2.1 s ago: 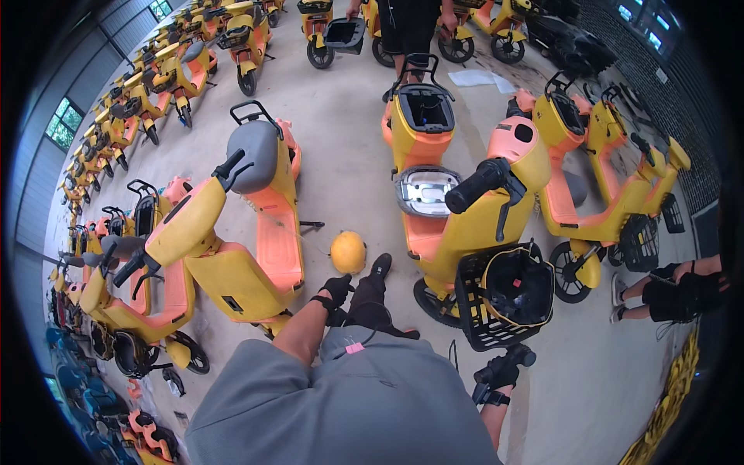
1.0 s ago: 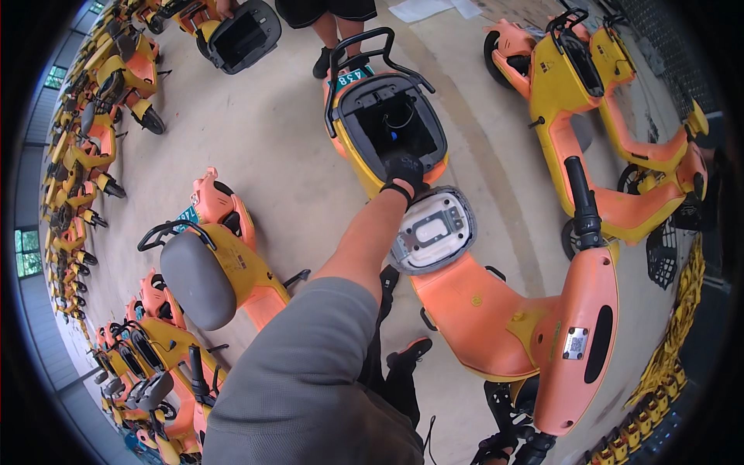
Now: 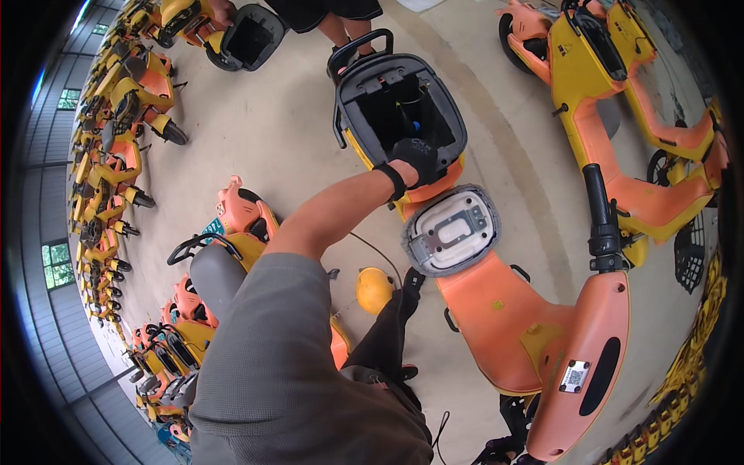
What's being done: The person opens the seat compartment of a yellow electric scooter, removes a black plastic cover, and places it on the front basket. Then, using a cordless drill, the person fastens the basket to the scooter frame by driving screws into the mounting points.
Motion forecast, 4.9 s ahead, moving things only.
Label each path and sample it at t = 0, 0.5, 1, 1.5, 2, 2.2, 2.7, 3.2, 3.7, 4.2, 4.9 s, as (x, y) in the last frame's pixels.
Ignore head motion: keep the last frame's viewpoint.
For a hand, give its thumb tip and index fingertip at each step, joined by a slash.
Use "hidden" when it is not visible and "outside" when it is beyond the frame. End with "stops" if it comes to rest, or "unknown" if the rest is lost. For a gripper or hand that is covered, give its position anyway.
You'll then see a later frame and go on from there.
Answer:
black plastic seat storage bin: (401, 113) (400, 97) (397, 109) (391, 114) (397, 114) (397, 114) (395, 116) (391, 127) (395, 118) stops
cordless drill: hidden hidden hidden hidden (454, 250) (457, 231) (464, 216) stops
left hand: (434, 177)/(424, 166) (446, 165)/(434, 155) (438, 172)/(422, 162) (430, 179)/(418, 163) (434, 187)/(419, 170) (429, 190)/(415, 172) (428, 190)/(411, 173) (395, 130)/(393, 138) (420, 112)/(421, 120) (416, 107)/(403, 106) (426, 113)/(423, 116)

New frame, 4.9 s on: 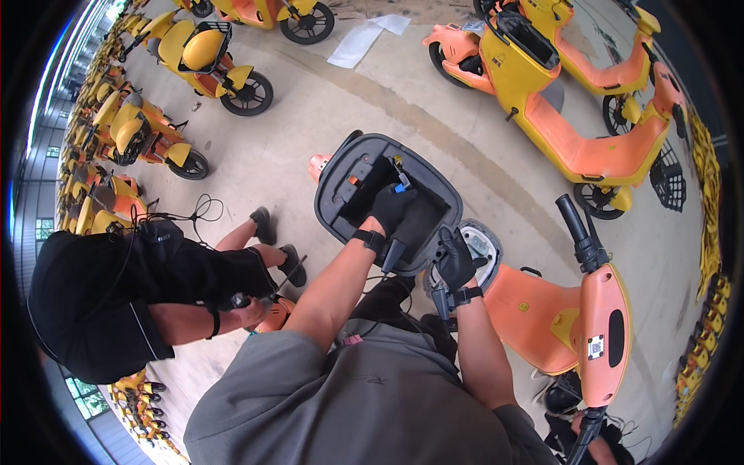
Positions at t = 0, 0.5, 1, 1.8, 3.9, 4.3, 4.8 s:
black plastic seat storage bin: (388, 202) (391, 205) (393, 206) (391, 212) (397, 209) (384, 248) (403, 265)
left hand: (413, 190)/(411, 192) (388, 172)/(387, 186) (404, 180)/(408, 192) (394, 171)/(405, 179) (401, 208)/(407, 190) (304, 235)/(303, 218) (322, 280)/(329, 274)
right hand: (444, 235)/(441, 229) (449, 240)/(444, 232) (447, 244)/(443, 234) (449, 247)/(445, 240) (454, 256)/(455, 238) (458, 268)/(452, 249) (475, 279)/(471, 276)

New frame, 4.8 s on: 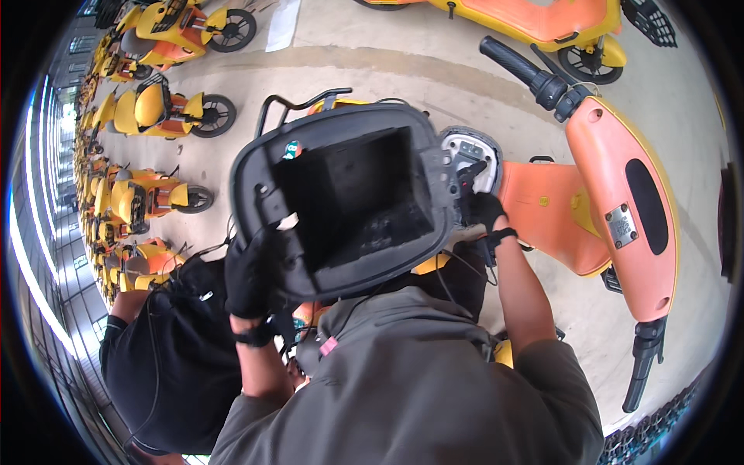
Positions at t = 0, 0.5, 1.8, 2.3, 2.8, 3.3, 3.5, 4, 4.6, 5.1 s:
black plastic seat storage bin: (343, 198) (295, 263) (455, 232) (437, 243) (460, 260) (504, 277) (532, 284) (599, 260) (649, 162) (664, 116)
cordless drill: (468, 181) (463, 183) (554, 344) (572, 346) (586, 362) (625, 352) (636, 342) (684, 287) (711, 195) hidden
left hand: (260, 241)/(272, 234) (219, 310)/(224, 296) (409, 263)/(409, 246) (409, 269)/(408, 259) (438, 276)/(434, 274) (498, 306)/(497, 303) (527, 309)/(524, 306) (594, 277)/(589, 277) (656, 189)/(650, 190) (672, 138)/(669, 138)
right hand: (470, 187)/(468, 186) (454, 205)/(472, 196) (545, 341)/(542, 352) (566, 342)/(555, 354) (580, 357)/(570, 366) (625, 343)/(613, 350) (639, 329)/(629, 334) (686, 279)/(679, 282) (707, 205)/(707, 209) (709, 137)/(711, 141)

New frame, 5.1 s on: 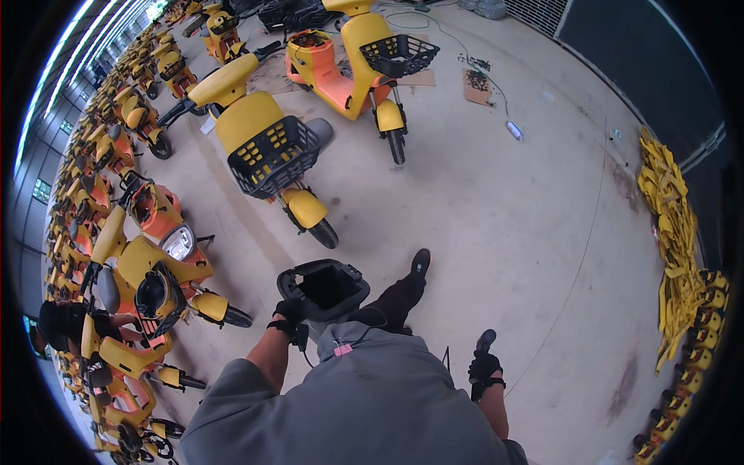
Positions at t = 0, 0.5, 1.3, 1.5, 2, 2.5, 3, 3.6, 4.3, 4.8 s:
black plastic seat storage bin: (324, 288) (397, 195) (446, 109) (446, 95) (445, 121) (440, 115) (448, 117) (452, 92) stops
cordless drill: (485, 345) (521, 265) (548, 159) (544, 144) (552, 170) (538, 151) (533, 149) (527, 110) (490, 27) (432, 34)
left hand: (303, 309)/(302, 308) (386, 203)/(385, 202) (443, 128)/(439, 127) (445, 111)/(442, 111) (449, 142)/(444, 144) (463, 140)/(460, 141) (463, 140)/(463, 144) (475, 105)/(479, 111) (494, 43)/(483, 43) (437, 48)/(426, 58)
right hand: (475, 352)/(477, 359) (510, 287)/(514, 292) (549, 164)/(552, 168) (546, 149)/(549, 152) (553, 173)/(555, 175) (541, 154)/(543, 155) (536, 149)/(537, 153) (529, 113)/(529, 117) (488, 26)/(476, 30) (426, 36)/(421, 37)

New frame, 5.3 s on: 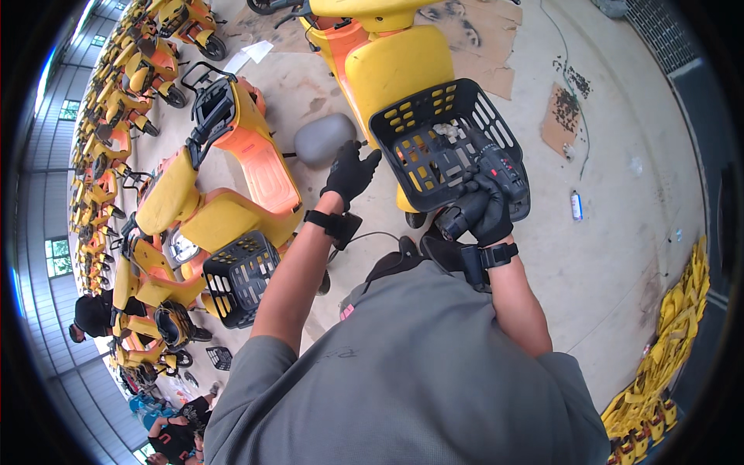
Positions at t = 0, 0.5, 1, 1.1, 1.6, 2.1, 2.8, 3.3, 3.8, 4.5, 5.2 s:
cordless drill: (493, 180) (466, 146) (454, 145) stops
left hand: (380, 151)/(360, 143) (393, 121)/(379, 119) (391, 132)/(381, 123) stops
right hand: (478, 178)/(472, 168) (459, 143)/(451, 141) (445, 146)/(439, 142) (446, 147)/(439, 143) (439, 146)/(434, 143) (440, 144)/(434, 144) (442, 148)/(436, 147) (444, 149)/(436, 147) (445, 149)/(439, 144) (439, 145)/(431, 149) (435, 149)/(431, 145)

